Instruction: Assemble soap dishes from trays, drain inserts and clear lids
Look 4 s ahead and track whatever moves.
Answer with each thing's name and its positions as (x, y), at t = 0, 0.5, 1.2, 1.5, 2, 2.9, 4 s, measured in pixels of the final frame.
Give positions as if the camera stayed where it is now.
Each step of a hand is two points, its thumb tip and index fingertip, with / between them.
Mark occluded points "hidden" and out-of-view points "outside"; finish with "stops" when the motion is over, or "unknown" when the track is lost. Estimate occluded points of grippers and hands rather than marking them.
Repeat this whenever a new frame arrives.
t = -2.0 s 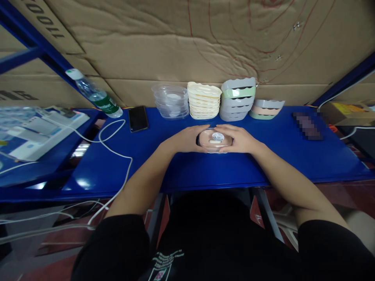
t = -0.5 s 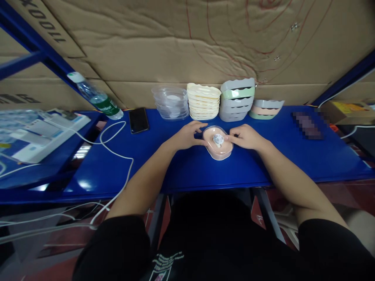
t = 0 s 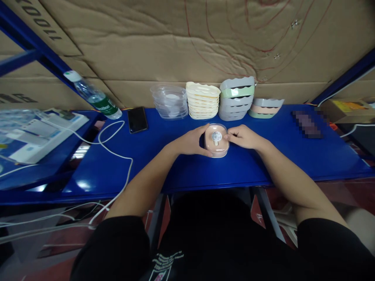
pink soap dish with clear lid: (217, 140) (216, 139) (241, 135) (263, 134) (286, 133) stops
cream soap tray: (203, 87) (203, 87) (203, 87) (203, 87) (203, 87) (203, 87) (221, 79)
left hand: (211, 156)/(213, 125) (216, 154)/(213, 123) (218, 154)/(214, 128) (218, 154)/(214, 133) (218, 154)/(214, 136) (217, 154)/(214, 136) (210, 89)/(213, 89)
right hand: (223, 137)/(236, 141) (222, 137)/(226, 134) (245, 139)/(240, 136) (266, 138)/(262, 133) (284, 132)/(285, 129) (261, 105)/(259, 100) (258, 101)/(267, 81)

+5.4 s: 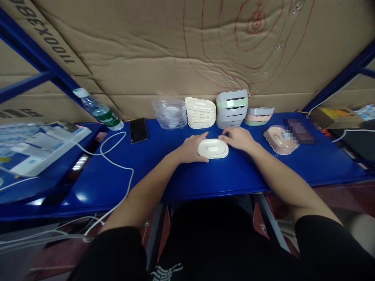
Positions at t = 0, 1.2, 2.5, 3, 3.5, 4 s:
cream soap tray: (213, 148) (214, 148) (215, 156) hidden hidden hidden
grey drain insert: (261, 111) (272, 80) (213, 142) (214, 147) stops
left hand: (208, 162)/(209, 132) (209, 162)/(208, 134) (211, 154)/(203, 129) (209, 161)/(206, 134) stops
right hand: (220, 136)/(223, 137) (268, 92)/(269, 89) (220, 155)/(215, 132) (222, 160)/(217, 132) (222, 162)/(216, 136) (222, 163)/(216, 135)

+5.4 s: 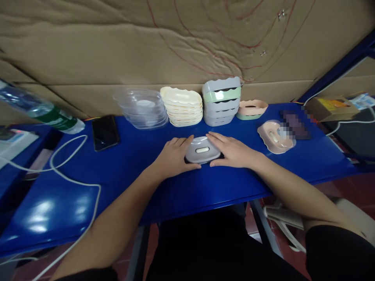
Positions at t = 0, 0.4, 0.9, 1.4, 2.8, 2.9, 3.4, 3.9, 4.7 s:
clear plastic lid: (138, 100) (138, 100) (138, 100) (138, 100) (138, 100) (138, 100) (134, 91) (161, 112) (200, 142)
left hand: (201, 166)/(194, 136) (205, 172)/(197, 140) (205, 169)/(197, 140) (204, 167)/(197, 137) (198, 169)/(195, 133) (198, 169)/(195, 133) (198, 170)/(197, 137) (197, 152)/(169, 108) (203, 157)/(191, 127)
right hand: (209, 167)/(204, 135) (212, 167)/(208, 138) (212, 167)/(208, 139) (212, 168)/(207, 138) (181, 108)/(183, 99) (162, 108)/(165, 98) (139, 97)/(142, 103) unknown

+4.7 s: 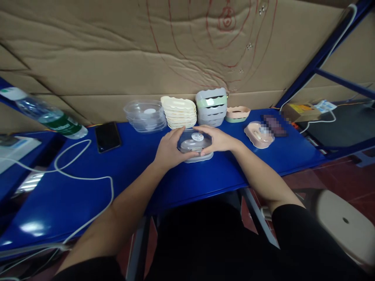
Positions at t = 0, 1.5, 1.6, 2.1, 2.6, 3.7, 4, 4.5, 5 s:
grey drain insert: (197, 151) (197, 150) (197, 150) (197, 150) (195, 149) (195, 149) (194, 149) (196, 147) (212, 145)
clear plastic lid: (195, 140) (196, 146) (196, 147) (196, 146) (195, 146) (195, 146) (195, 146) (196, 145) (212, 141)
left hand: (198, 153)/(187, 128) (194, 163)/(192, 136) (194, 163)/(192, 136) (194, 162)/(192, 136) (194, 162)/(192, 136) (193, 161)/(191, 135) (193, 162)/(191, 135) (191, 156)/(188, 132) (189, 154)/(187, 135)
right hand: (200, 156)/(190, 128) (205, 162)/(193, 135) (205, 162)/(193, 135) (205, 162)/(194, 134) (202, 163)/(194, 134) (200, 163)/(191, 135) (198, 163)/(191, 135) (197, 149)/(189, 136) (211, 142)/(208, 137)

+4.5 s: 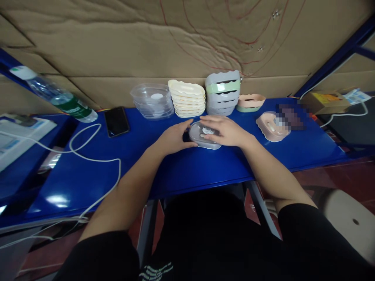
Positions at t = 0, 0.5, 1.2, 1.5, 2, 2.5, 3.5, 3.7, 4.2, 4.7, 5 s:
grey drain insert: (204, 136) (222, 133) (251, 126) stops
clear plastic lid: (204, 133) (222, 129) (251, 122) (254, 123) stops
cream soap tray: (187, 87) (187, 87) (187, 87) (187, 87) (187, 87) (187, 87) (188, 87) (190, 76) (206, 106) (198, 134) (201, 138)
left hand: (198, 146)/(195, 120) (195, 143)/(194, 124) (197, 144)/(196, 127) (198, 144)/(197, 129) (198, 145)/(198, 129) (199, 145)/(198, 129) (179, 95)/(182, 94) (181, 92)/(183, 92) (184, 116)/(184, 115) (188, 122)/(188, 126) (200, 150)/(195, 126)
right hand: (204, 138)/(196, 125) (220, 132)/(216, 127) (239, 120)/(245, 114) (233, 112)/(236, 105) (239, 103)/(244, 100) (246, 103)/(245, 103) (243, 102)/(246, 99) (244, 100)/(247, 96) (213, 115)/(216, 84) (208, 125)/(208, 122) (210, 128)/(209, 128)

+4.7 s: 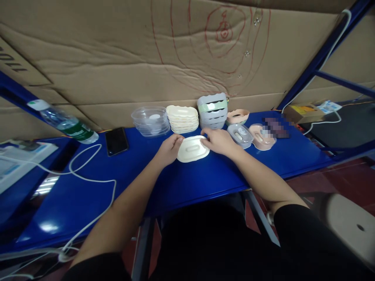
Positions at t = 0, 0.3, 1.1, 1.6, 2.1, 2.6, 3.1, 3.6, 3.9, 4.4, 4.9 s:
cream soap tray: (193, 148) (196, 152) (198, 152) (199, 155) (199, 154) (198, 165) stops
pink drain insert: (238, 116) (238, 116) (234, 117) (236, 115) (244, 100) (190, 124) (185, 135) (191, 151) (190, 153) stops
left hand: (183, 138)/(184, 141) (196, 163)/(190, 141) (198, 166)/(193, 144) (199, 169)/(194, 146) (199, 168)/(193, 141) (198, 154)/(174, 120) (193, 151)/(179, 122) (194, 166)/(191, 135) (192, 168)/(192, 135) stops
right hand: (202, 139)/(202, 137) (204, 142)/(203, 141) (237, 114)/(236, 112) (229, 119)/(233, 122) (245, 109)/(243, 107) (220, 131)/(215, 130) (204, 126)/(205, 113) (198, 162)/(187, 139) (197, 164)/(187, 143) (198, 167)/(188, 143) (198, 169)/(188, 145)

